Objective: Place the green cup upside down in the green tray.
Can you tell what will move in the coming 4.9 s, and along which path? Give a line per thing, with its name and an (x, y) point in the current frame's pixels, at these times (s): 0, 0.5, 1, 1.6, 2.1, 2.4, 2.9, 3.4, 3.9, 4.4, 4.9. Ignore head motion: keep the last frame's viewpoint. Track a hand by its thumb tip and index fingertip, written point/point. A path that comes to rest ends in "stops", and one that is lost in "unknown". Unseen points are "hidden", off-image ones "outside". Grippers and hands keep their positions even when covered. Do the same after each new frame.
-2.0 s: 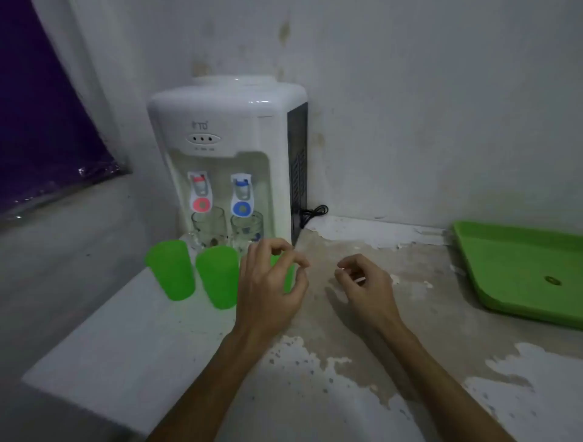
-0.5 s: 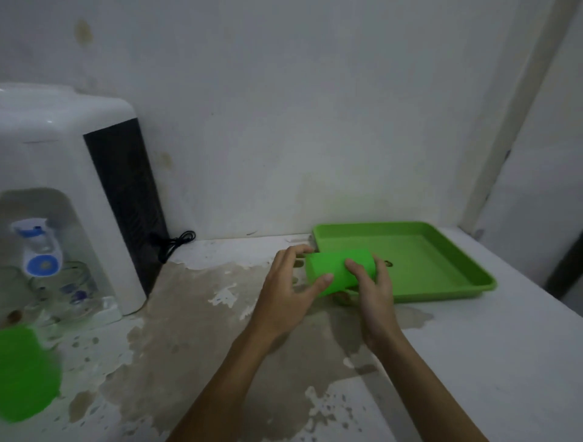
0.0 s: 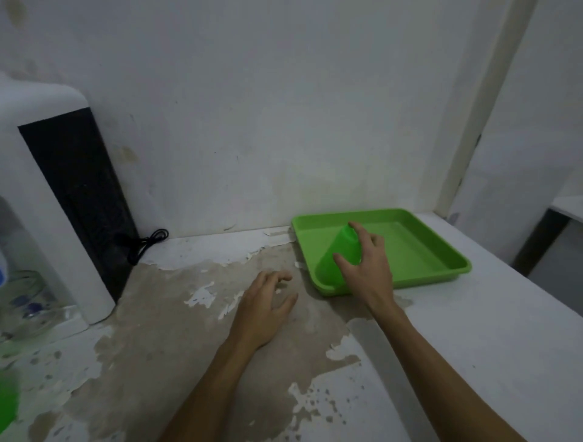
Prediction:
green plastic cup: (5, 401) (5, 401) (5, 401) outside (74, 343) (189, 285) (349, 264) (400, 243) (375, 257) (376, 255) (383, 253)
left hand: (294, 293)/(292, 277) (293, 296)/(294, 286) (221, 307)/(225, 300) outside (64, 332)/(45, 297) (185, 274)/(175, 246) (356, 263)/(338, 236) (353, 266)/(344, 244) (350, 273)/(342, 245) (351, 272)/(342, 243) (345, 275)/(327, 239)
right hand: (334, 254)/(352, 221) (325, 271)/(348, 233) (243, 288)/(243, 289) (84, 351)/(83, 357) (128, 336)/(123, 343) (210, 288)/(205, 292) (359, 257)/(342, 257) (399, 232)/(421, 215) (368, 256)/(382, 227) (371, 257)/(385, 226) (375, 244)/(384, 224)

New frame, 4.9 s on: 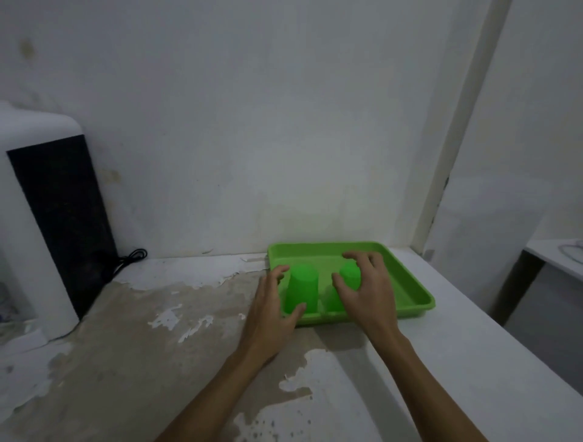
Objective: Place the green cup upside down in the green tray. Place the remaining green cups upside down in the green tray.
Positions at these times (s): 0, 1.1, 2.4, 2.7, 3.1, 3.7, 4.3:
green plastic cup: hidden outside (186, 306) (275, 295) (384, 276) (413, 281) (401, 286)
left hand: (305, 305)/(290, 268) outside (197, 307)/(174, 271) (283, 296)/(261, 258) (349, 298)/(344, 269) (345, 302)/(342, 288) (344, 302)/(339, 293)
right hand: (335, 276)/(345, 257) outside (223, 299)/(190, 304) (296, 294)/(275, 290) (404, 274)/(403, 277) (405, 270)/(429, 260) (393, 293)/(405, 270)

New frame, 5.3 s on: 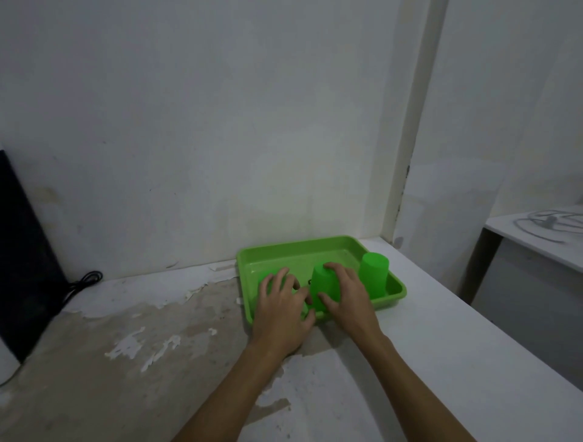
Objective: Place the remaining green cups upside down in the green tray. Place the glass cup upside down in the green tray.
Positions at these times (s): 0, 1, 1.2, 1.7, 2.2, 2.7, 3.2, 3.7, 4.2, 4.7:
glass mug with blue flower print: outside outside outside outside outside outside (177, 285) (268, 225) (274, 249) (273, 253)
left hand: (315, 307)/(309, 299) (204, 317)/(209, 310) (99, 347)/(103, 343) outside outside outside (167, 288)/(140, 319) (224, 277)/(220, 277) (228, 287)/(229, 279) (230, 292)/(227, 278)
right hand: (319, 296)/(325, 265) (232, 295)/(232, 300) (156, 326)/(151, 333) (45, 373)/(33, 385) (56, 372)/(43, 382) (79, 361)/(77, 365) (176, 292)/(177, 288) (260, 221)/(276, 219) (261, 251)/(276, 233) (264, 260)/(274, 237)

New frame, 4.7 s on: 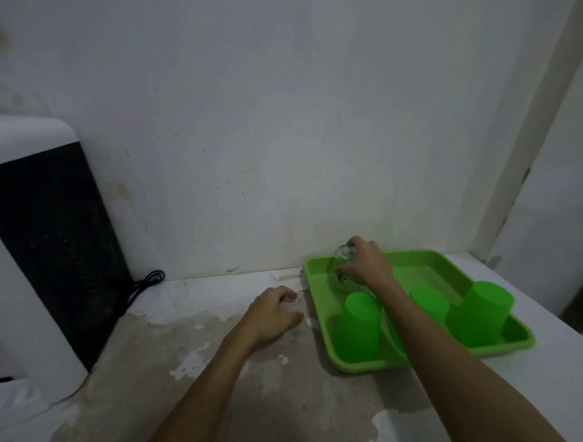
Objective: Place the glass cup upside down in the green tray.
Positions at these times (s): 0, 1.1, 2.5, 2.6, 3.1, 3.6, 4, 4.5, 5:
glass mug with brown print: outside outside outside (40, 375) (292, 289) (401, 252) (421, 239) (404, 255) (400, 264)
left hand: (302, 312)/(295, 292) outside outside outside (293, 308)/(266, 305) (405, 272)/(383, 247) (373, 255)/(371, 245) (367, 270)/(365, 250) (368, 271)/(370, 250)
right hand: (338, 276)/(348, 247) (68, 349)/(72, 355) (47, 399)/(39, 410) (77, 384)/(79, 385) (309, 293)/(275, 306) (429, 246)/(396, 250) (434, 226)/(442, 227) (392, 251)/(410, 235) (387, 263)/(410, 244)

